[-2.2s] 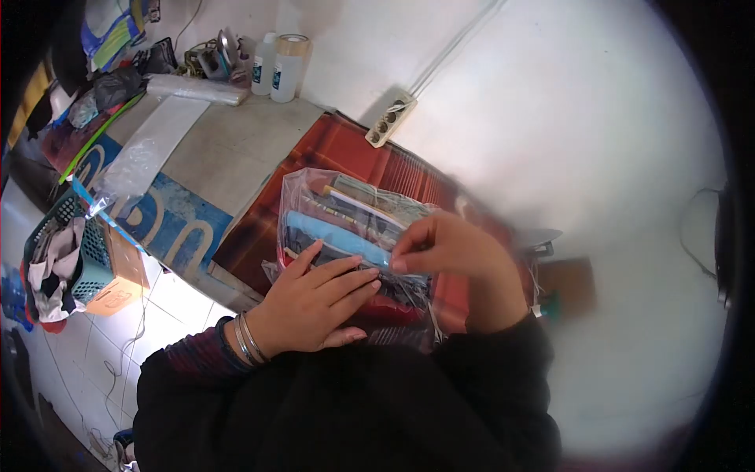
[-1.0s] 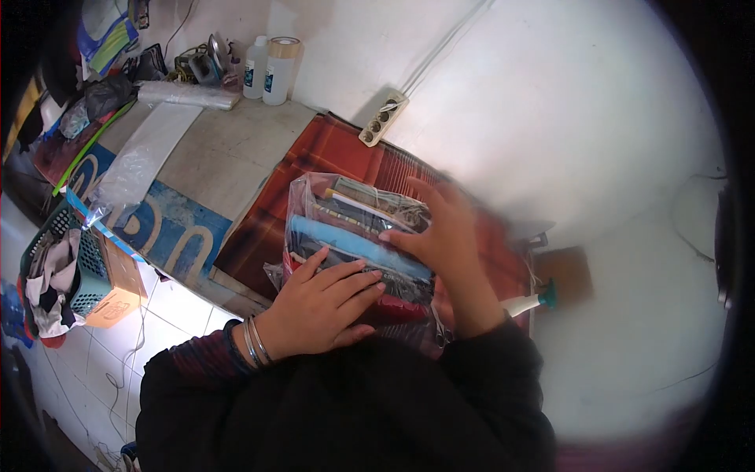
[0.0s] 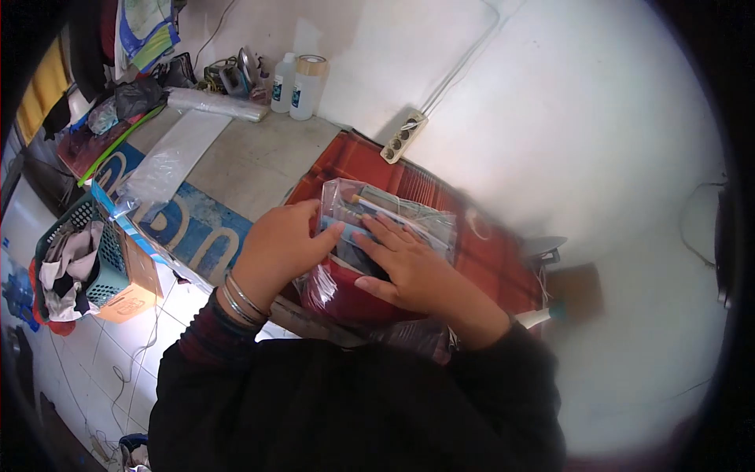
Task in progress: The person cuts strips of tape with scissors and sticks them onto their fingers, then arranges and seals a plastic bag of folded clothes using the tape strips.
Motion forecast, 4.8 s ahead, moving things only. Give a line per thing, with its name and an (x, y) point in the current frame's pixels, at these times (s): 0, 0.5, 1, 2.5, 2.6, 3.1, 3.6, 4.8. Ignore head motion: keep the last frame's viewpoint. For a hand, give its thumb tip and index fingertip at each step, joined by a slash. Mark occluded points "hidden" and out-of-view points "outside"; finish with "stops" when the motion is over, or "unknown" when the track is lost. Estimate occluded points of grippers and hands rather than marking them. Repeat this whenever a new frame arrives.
clear plastic bag of folded clothes: (380, 251) (374, 258) (378, 254) (367, 269) (367, 269) (396, 269) (391, 261) (383, 250)
left hand: (329, 225)/(317, 195) (345, 223)/(346, 194) (369, 259)/(359, 216) (336, 233)/(340, 207) (335, 232)/(339, 207) (364, 242)/(364, 221) (400, 272)/(381, 235) (396, 283)/(388, 237)
right hand: (360, 285)/(361, 233) (395, 241)/(380, 222) (399, 200)/(384, 178) (547, 366)/(545, 371) (550, 363)/(547, 363) (603, 349)/(600, 349) (442, 268)/(437, 259) (394, 183)/(407, 177)

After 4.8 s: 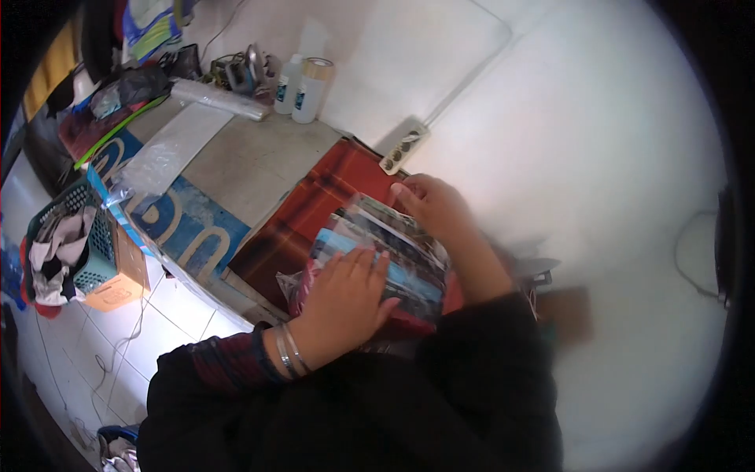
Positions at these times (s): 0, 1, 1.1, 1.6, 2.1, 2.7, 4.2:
clear plastic bag of folded clothes: (377, 265) (383, 288) (365, 284) (389, 284) (345, 270) (357, 265) (409, 304)
left hand: (389, 300)/(385, 253) (362, 266)/(338, 235) (331, 262)/(310, 239) (314, 290)/(315, 264) (302, 295)/(311, 269) (325, 296)/(326, 264) (404, 288)/(394, 262)
right hand: (394, 197)/(407, 191) (534, 370)/(531, 370) (538, 365)/(537, 366) (558, 341)/(550, 338) (370, 257)/(335, 256) (375, 259)/(359, 264) (529, 417)/(525, 417)

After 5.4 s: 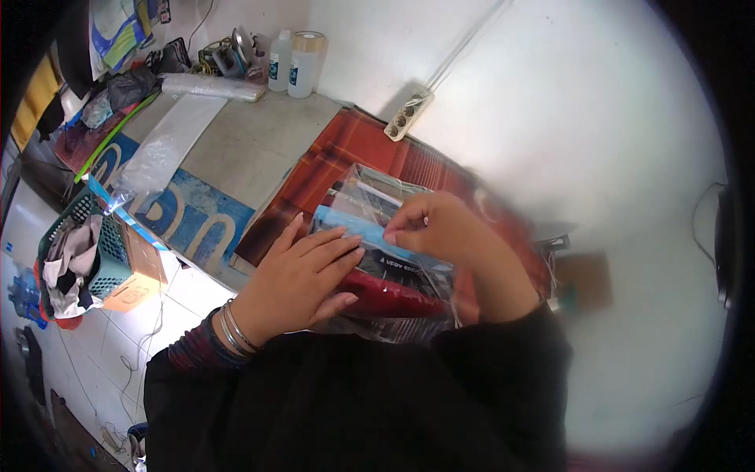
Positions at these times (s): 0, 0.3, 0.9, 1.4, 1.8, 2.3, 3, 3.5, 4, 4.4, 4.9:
clear plastic bag of folded clothes: (383, 248) (375, 240) (374, 239) (369, 241) (373, 242) (380, 250) (345, 364) (398, 279) (402, 242) (408, 234) (409, 241)
clear tape strip: (382, 224) (375, 210) (370, 221) hidden hidden hidden hidden hidden hidden hidden hidden
left hand: (350, 298)/(357, 253) (347, 295)/(354, 251) (348, 290)/(353, 252) (346, 294)/(352, 257) (343, 294)/(349, 258) (290, 218)/(312, 203) (283, 343)/(309, 343) (330, 244)/(351, 244) (335, 183)/(356, 170) (333, 175)/(332, 157) (322, 171)/(316, 172)
right hand: (391, 244)/(390, 235) (382, 219)/(387, 217) (379, 234)/(382, 228) (383, 225)/(393, 188) (368, 266)/(365, 221) (472, 208)/(446, 203) (409, 353)/(369, 349) (473, 283)/(441, 265) (498, 245)/(470, 223) (504, 244)/(506, 239) (511, 250)/(515, 248)

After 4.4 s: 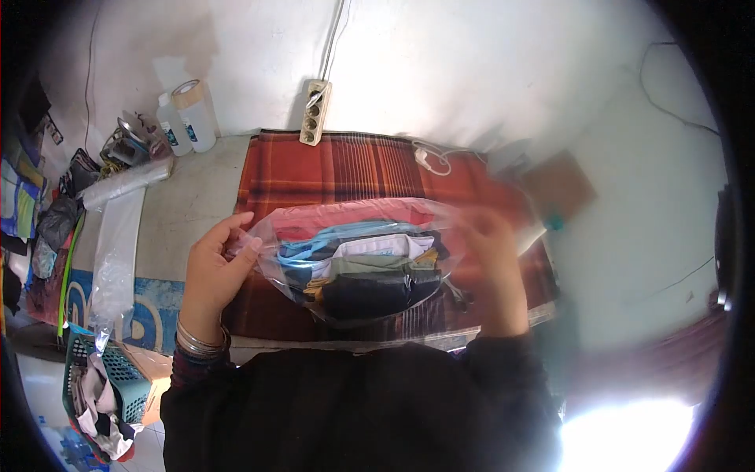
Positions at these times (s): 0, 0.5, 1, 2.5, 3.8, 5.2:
clear plastic bag of folded clothes: (357, 260) (362, 263) (361, 256) (418, 273) (467, 254) (368, 262)
clear tape strip: hidden hidden hidden (563, 261) hidden (402, 214)
left hand: (256, 241)/(248, 219) (244, 241)/(241, 244) (435, 297)/(435, 246) (411, 242)/(388, 216) (472, 257)/(444, 226) (381, 251)/(401, 222)
right hand: (462, 217)/(462, 209) (473, 215)/(476, 210) (463, 221)/(442, 203) (566, 258)/(565, 259) (560, 273)/(560, 267) (407, 223)/(403, 214)

